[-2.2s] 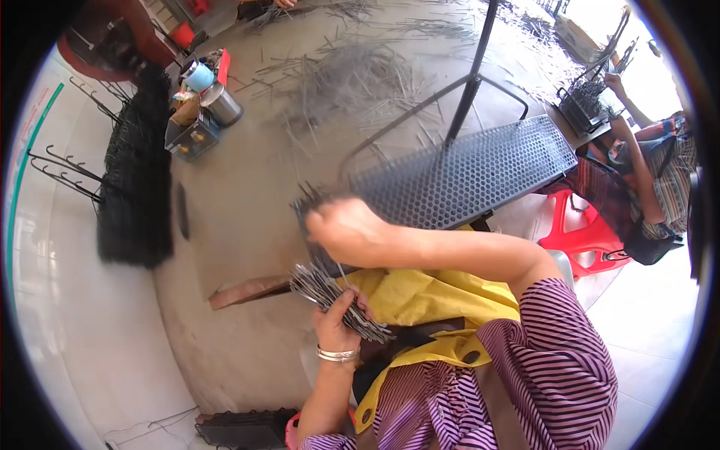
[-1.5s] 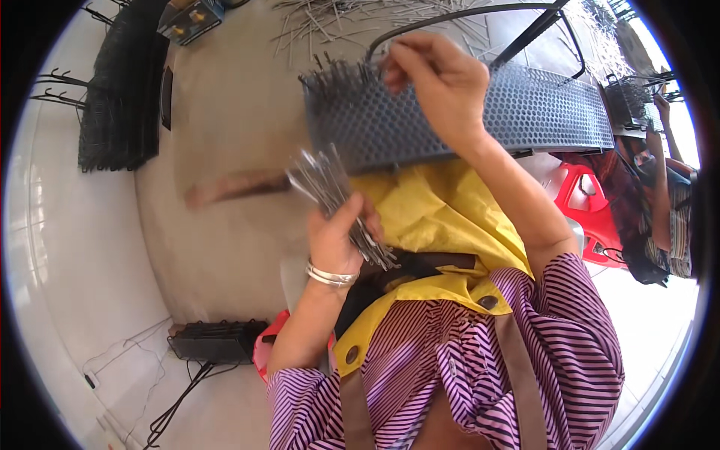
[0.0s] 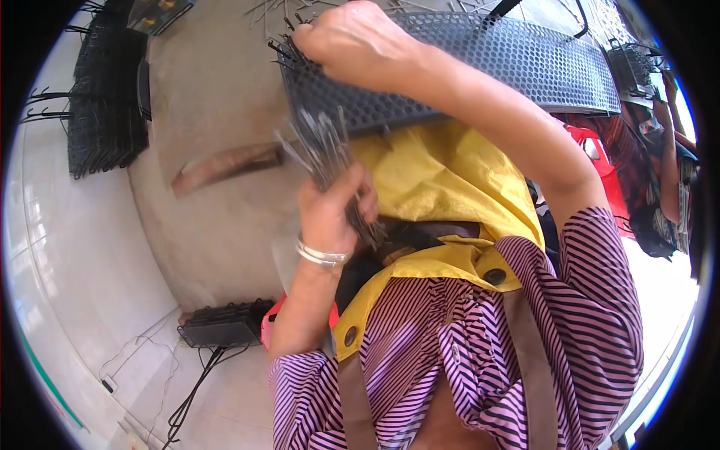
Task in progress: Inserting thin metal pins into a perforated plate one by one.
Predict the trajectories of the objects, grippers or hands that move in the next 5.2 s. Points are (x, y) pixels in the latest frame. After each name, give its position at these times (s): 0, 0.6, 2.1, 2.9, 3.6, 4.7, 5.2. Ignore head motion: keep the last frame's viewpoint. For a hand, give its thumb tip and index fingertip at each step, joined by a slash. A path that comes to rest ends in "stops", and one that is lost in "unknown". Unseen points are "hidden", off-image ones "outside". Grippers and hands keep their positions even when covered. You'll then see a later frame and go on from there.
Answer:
bundle of thin metal pins: (335, 178) (338, 176) (341, 171) (353, 185) (342, 191) (324, 180) (314, 180)
thin metal pin: hidden hidden hidden (364, 140) (356, 140) (358, 117) hidden
left hand: (357, 167)/(354, 170) (354, 166)/(358, 164) (362, 165)/(362, 166) (372, 171)/(382, 159) (345, 177)/(353, 169) (336, 167)/(337, 143) (306, 164)/(319, 141)
right hand: (315, 54)/(319, 51) (344, 112)/(348, 117) (346, 98)/(349, 85) (366, 117)/(366, 112) (363, 129)/(367, 126) (372, 75)/(377, 77) (372, 186)/(368, 189)

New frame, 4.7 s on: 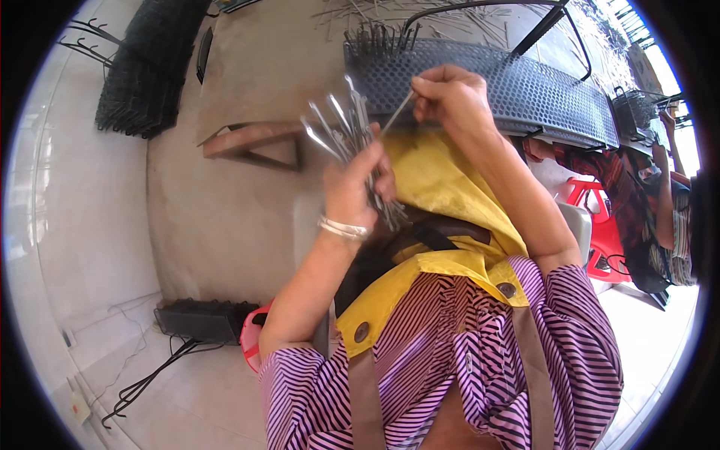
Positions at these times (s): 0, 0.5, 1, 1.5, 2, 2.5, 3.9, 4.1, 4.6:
bundle of thin metal pins: (360, 155) (350, 154) (360, 159) (357, 171) (360, 164) (355, 167) (368, 169) stops
left hand: (374, 142)/(376, 128) (349, 135)/(362, 123) (368, 147)/(376, 137) (368, 155)/(369, 157) (374, 147)/(372, 153) (367, 151)/(368, 157) (385, 158)/(386, 155) stops
right hand: (416, 79)/(419, 82) (412, 142)/(413, 135) (445, 63)/(447, 63) (424, 47)/(428, 48) (400, 23)/(403, 19) (345, 38)/(345, 34) (381, 12)/(388, 12) (372, 21)/(379, 21) (374, 42)/(374, 39)

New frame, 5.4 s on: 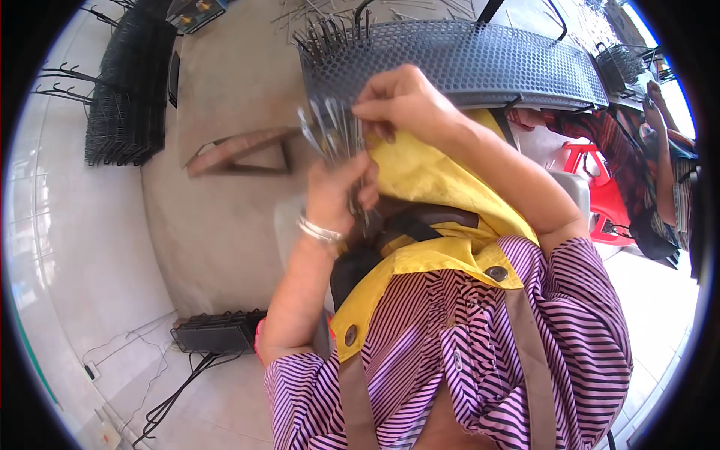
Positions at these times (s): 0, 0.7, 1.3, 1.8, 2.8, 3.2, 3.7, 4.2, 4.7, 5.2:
thin metal pin: (359, 129) (361, 23) (324, 38) hidden hidden hidden hidden hidden hidden hidden
thin metal pin: hidden hidden hidden (365, 120) (376, 18) (336, 36) hidden hidden hidden hidden
thin metal pin: hidden hidden hidden hidden (356, 104) (356, 105) (356, 94) (335, 32) hidden hidden
left hand: (360, 152)/(368, 145) (355, 149)/(364, 144) (355, 153)/(360, 147) (362, 152)/(373, 145) (346, 145)/(357, 138) (346, 145)/(358, 139) (352, 147)/(363, 141) (351, 146)/(362, 143) (351, 145)/(364, 141) (358, 147)/(365, 146)
right hand: (357, 108)/(364, 118) (378, 4)/(379, 12) (330, 39)/(340, 35) (364, 90)/(370, 103) outside/(395, 1) (344, 25)/(342, 22) (369, 45)/(370, 50) (352, 26)/(347, 16) (346, 84)/(343, 82) (372, 31)/(372, 42)

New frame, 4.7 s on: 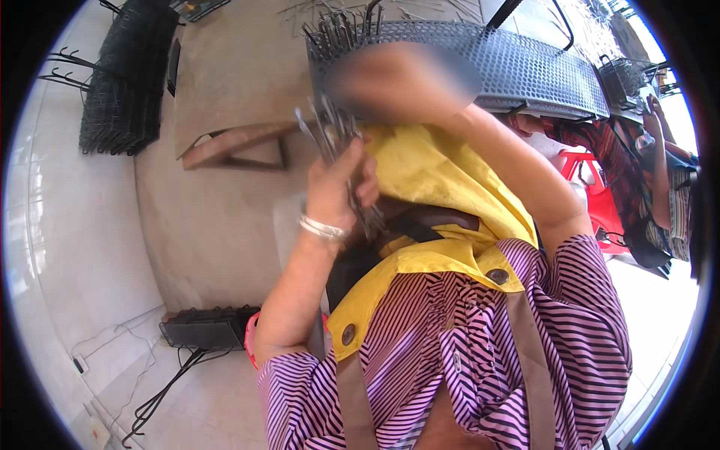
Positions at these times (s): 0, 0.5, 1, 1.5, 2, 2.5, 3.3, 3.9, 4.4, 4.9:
thin metal pin: hidden hidden hidden hidden (366, 111) (341, 30) (294, 10) hidden hidden hidden
thin metal pin: hidden hidden hidden hidden hidden hidden hidden hidden (368, 101) (384, 22)
left hand: (355, 141)/(367, 138) (362, 144)/(369, 143) (360, 143)/(367, 142) (359, 144)/(367, 143) (369, 147)/(373, 145) (363, 145)/(368, 147) (361, 146)/(369, 146) (365, 147)/(371, 145) stops
right hand: (354, 79)/(351, 76) (384, 27)/(383, 38) (356, 19)/(348, 15) (323, 25)/(323, 21) (364, 74)/(367, 81) (354, 9)/(361, 15) (316, 34)/(313, 31) (350, 98)/(355, 103) (370, 65)/(370, 71) outside

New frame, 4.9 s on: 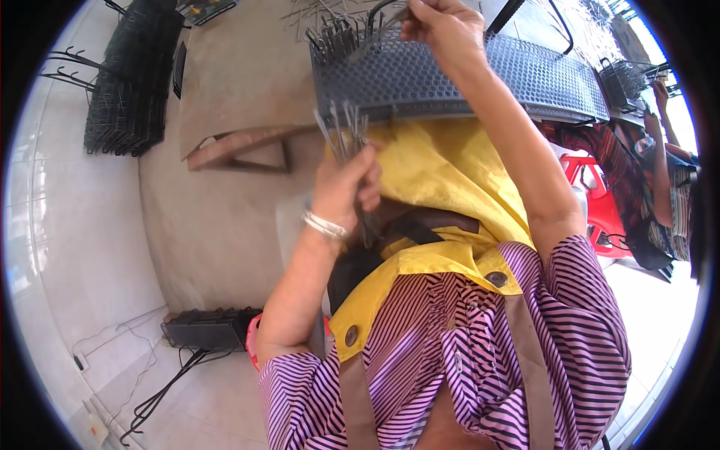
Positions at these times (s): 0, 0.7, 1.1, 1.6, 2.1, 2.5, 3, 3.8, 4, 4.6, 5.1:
thin metal pin: (385, 28) (361, 33) (360, 33) (344, 38) (330, 41) (330, 44) hidden hidden hidden hidden hidden
thin metal pin: hidden hidden hidden hidden hidden hidden hidden (389, 128) (428, 73) (381, 22) (369, 26)
right hand: (413, 2)/(408, 4) (381, 16)/(380, 12) (380, 21)/(377, 19) (359, 23)/(363, 21) (341, 37)/(334, 33) (343, 46)/(346, 46) (368, 40)/(368, 32) (403, 101)/(403, 104) (440, 46)/(437, 50) (397, 0)/(406, 2) (370, 11)/(374, 10)

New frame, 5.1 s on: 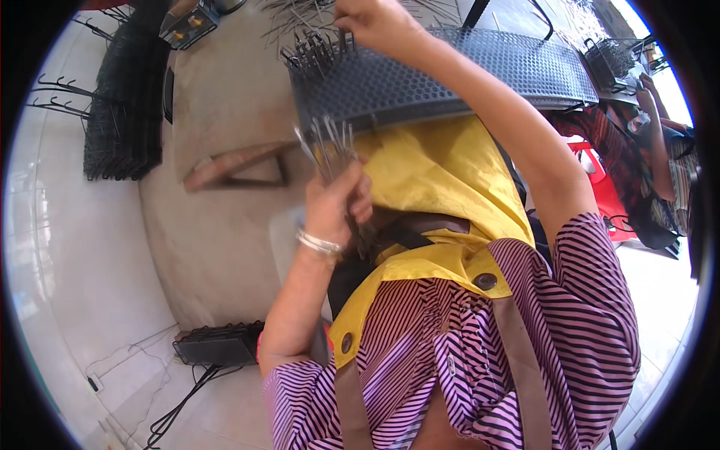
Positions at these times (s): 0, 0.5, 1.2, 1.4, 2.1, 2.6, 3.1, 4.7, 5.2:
thin metal pin: hidden hidden (355, 113) (360, 104) (354, 33) (339, 44) hidden hidden hidden
thin metal pin: hidden hidden (346, 118) (347, 119) (338, 124) (337, 127) (342, 124) (342, 47) (333, 46)
right hand: (340, 23)/(343, 21) (347, 120)/(351, 118) (371, 78)/(374, 86) (380, 65)/(377, 72) (369, 13)/(370, 9) (348, 26)/(350, 20) (341, 63)/(339, 53) (352, 27)/(357, 23) (341, 26)/(343, 24)

